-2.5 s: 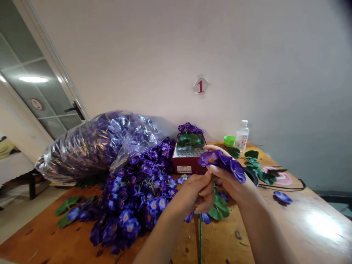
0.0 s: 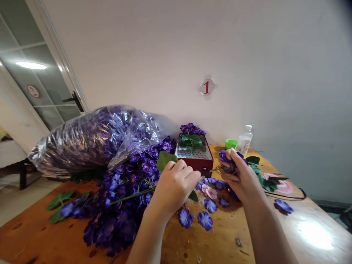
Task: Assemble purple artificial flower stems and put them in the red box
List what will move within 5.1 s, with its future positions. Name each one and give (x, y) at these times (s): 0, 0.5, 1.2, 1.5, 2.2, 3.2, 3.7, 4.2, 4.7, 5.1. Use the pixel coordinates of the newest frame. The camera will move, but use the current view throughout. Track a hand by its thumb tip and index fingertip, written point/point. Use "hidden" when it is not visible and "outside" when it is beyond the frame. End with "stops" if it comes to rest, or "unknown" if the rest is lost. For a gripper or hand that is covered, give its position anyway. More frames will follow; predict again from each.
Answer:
green leafy stem: (167, 170) (166, 170) (167, 171) (169, 173) (168, 188) (181, 195) (193, 196) (199, 208) (203, 208) (200, 197)
purple flower sprig: (230, 159) (231, 159) (228, 165) (227, 167) (184, 130) (174, 133) (179, 135) (196, 138) (198, 138) (185, 134)
purple flower sprig: hidden hidden hidden hidden hidden (193, 154) (194, 152) (214, 156) (215, 157) (232, 158)
left hand: (201, 177)/(196, 180) (202, 176)/(195, 179) (198, 175)/(193, 179) (197, 175)/(195, 183) (167, 161)/(166, 163) (174, 157)/(174, 168) (186, 158)/(185, 169) (200, 169)/(197, 181) (200, 166)/(198, 178) (193, 160)/(194, 171)
right hand: (229, 149)/(230, 160) (232, 149)/(233, 161) (214, 168)/(223, 162) (212, 172)/(222, 166) (183, 198)/(182, 198) (209, 154)/(210, 159) (207, 158)/(208, 161) (206, 159)/(209, 170) (210, 158)/(209, 171) (221, 155)/(217, 160)

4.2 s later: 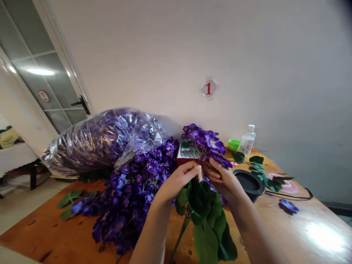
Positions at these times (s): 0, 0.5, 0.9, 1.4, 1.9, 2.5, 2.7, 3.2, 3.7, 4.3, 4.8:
green leafy stem: (202, 204) (207, 204) (204, 194) (202, 191) (206, 188) (202, 188) (198, 185) (199, 184) (198, 183) (199, 178) (200, 176)
purple flower sprig: (199, 138) (200, 138) (189, 134) (194, 136) (194, 135) (195, 135) (193, 137) (195, 138) (194, 138) (194, 137) (186, 134)
purple flower sprig: (217, 155) (218, 156) (234, 157) (215, 169) (216, 163) (221, 161) (240, 156) (246, 166) (245, 169) (245, 161) (252, 162)
left hand: (203, 167)/(200, 179) (203, 165)/(201, 177) (196, 159)/(197, 169) (197, 161)/(195, 160) (206, 167)/(194, 162) (198, 170)/(200, 172) (197, 170)/(198, 173) (198, 170)/(198, 174) (197, 170)/(198, 174) (197, 167)/(198, 171) (196, 165)/(196, 168)
right hand: (209, 158)/(212, 169) (212, 157)/(212, 169) (223, 154)/(219, 159) (205, 172)/(209, 165) (206, 165)/(212, 161) (210, 159)/(214, 155) (227, 153)/(228, 148) (242, 164)/(243, 170) (243, 166)/(242, 171) (240, 160)/(243, 166) (243, 157)/(249, 162)

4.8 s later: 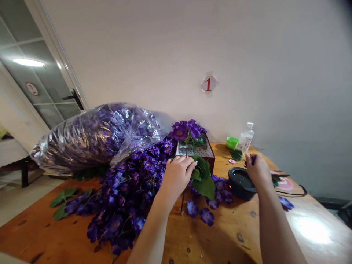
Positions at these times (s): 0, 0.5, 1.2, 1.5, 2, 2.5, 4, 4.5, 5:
green leafy stem: (200, 175) (201, 196) (199, 198) (199, 198) (193, 197) (191, 192) (174, 176) stops
purple flower sprig: (186, 131) (205, 140) (206, 142) (206, 142) (202, 143) (209, 144) hidden hidden hidden
purple flower sprig: (251, 160) (223, 162) (218, 163) (217, 163) (215, 161) (216, 160) hidden hidden hidden
purple flower sprig: hidden hidden hidden hidden hidden hidden (206, 160) (216, 174) (218, 167)
left hand: (196, 163)/(196, 166) (202, 173)/(201, 178) (202, 175)/(200, 179) (201, 174)/(200, 179) (196, 174)/(195, 180) (194, 173)/(195, 178) (202, 164)/(203, 155) (213, 182)/(212, 188) (206, 167)/(203, 178)
right hand: (242, 155)/(248, 160) (220, 151)/(220, 155) (216, 153)/(215, 157) (215, 153)/(217, 158) (203, 164)/(204, 161) (201, 166)/(206, 162) unknown

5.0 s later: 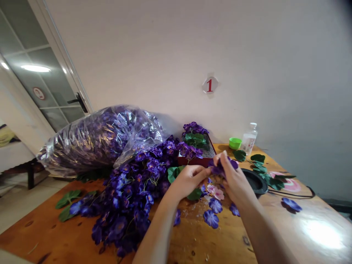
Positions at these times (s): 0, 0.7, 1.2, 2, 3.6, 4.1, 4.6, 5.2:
green leafy stem: (178, 176) (198, 177) (184, 172) (194, 159) (190, 165) (193, 165) (198, 171) (204, 189)
purple flower sprig: (222, 168) (231, 163) (208, 185) hidden (245, 166) (245, 165) (241, 164) (233, 162)
left hand: (210, 168)/(206, 180) (190, 159)/(191, 163) (172, 150)/(178, 154) (180, 159)/(184, 152) (189, 160)/(186, 164) (191, 160)/(190, 164) (197, 162)/(193, 166) (210, 175)/(204, 177)
right hand: (223, 152)/(219, 164) (219, 156)/(218, 162) (196, 190)/(191, 185) (199, 176)/(198, 179) (241, 166)/(240, 168) (240, 161)/(243, 168) unknown

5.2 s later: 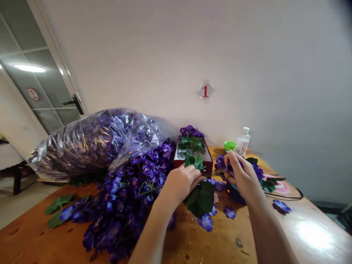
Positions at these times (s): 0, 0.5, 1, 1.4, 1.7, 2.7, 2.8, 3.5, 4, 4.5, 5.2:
green leafy stem: (198, 191) (199, 191) (199, 191) (199, 193) (195, 193) (181, 164) (185, 159) (188, 171) (196, 176) stops
purple flower sprig: (224, 164) (225, 165) (224, 167) (228, 173) (223, 179) hidden hidden hidden hidden hidden hidden
purple flower sprig: hidden hidden hidden hidden hidden hidden hidden (211, 166) (214, 151) (199, 160) (197, 158)
left hand: (203, 177)/(198, 179) (204, 178)/(197, 181) (203, 178)/(197, 180) (201, 179)/(195, 182) (198, 181)/(196, 183) (173, 156)/(175, 160) (176, 156)/(179, 161) (182, 167)/(181, 171) (177, 173)/(179, 176) (192, 170)/(191, 170) (188, 166)/(190, 172)
right hand: (228, 153)/(226, 164) (233, 151)/(231, 165) (223, 158)/(223, 165) (223, 176)/(219, 170) (228, 180)/(216, 175) (200, 182)/(204, 181) (197, 192)/(200, 184) (224, 169)/(223, 172) (231, 158)/(225, 159) (213, 170)/(217, 174) (211, 164)/(211, 175)

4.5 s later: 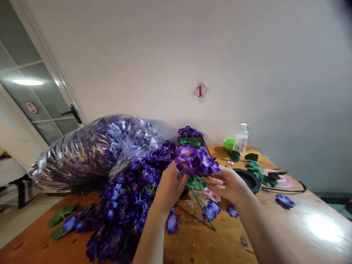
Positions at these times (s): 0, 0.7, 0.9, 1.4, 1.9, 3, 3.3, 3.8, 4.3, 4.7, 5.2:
green leafy stem: (194, 182) (194, 182) (194, 182) (194, 182) (185, 177) (187, 168) (190, 169) (195, 179) (193, 183) (189, 184) (188, 186)
purple flower sprig: (196, 161) (193, 159) (207, 167) (217, 177) (198, 186) (192, 187) (217, 168) (242, 167) (238, 170) (240, 166) (250, 158)
left hand: (189, 172)/(189, 171) (184, 168)/(187, 174) (197, 172)/(194, 191) (203, 176)/(202, 190) (175, 158)/(181, 165) (189, 162)/(190, 163) (184, 161)/(186, 163) (196, 169)/(196, 169) (195, 168)/(195, 169) (191, 166)/(191, 166) (191, 168)/(190, 170)
right hand: (210, 170)/(214, 174) (207, 164)/(208, 175) (201, 179)/(196, 171) (208, 177)/(207, 182) (192, 195)/(191, 193) (183, 182)/(183, 178) (208, 172)/(209, 168) (238, 164)/(238, 169) (235, 168)/(235, 171) (237, 165)/(237, 168) (247, 151)/(243, 153)

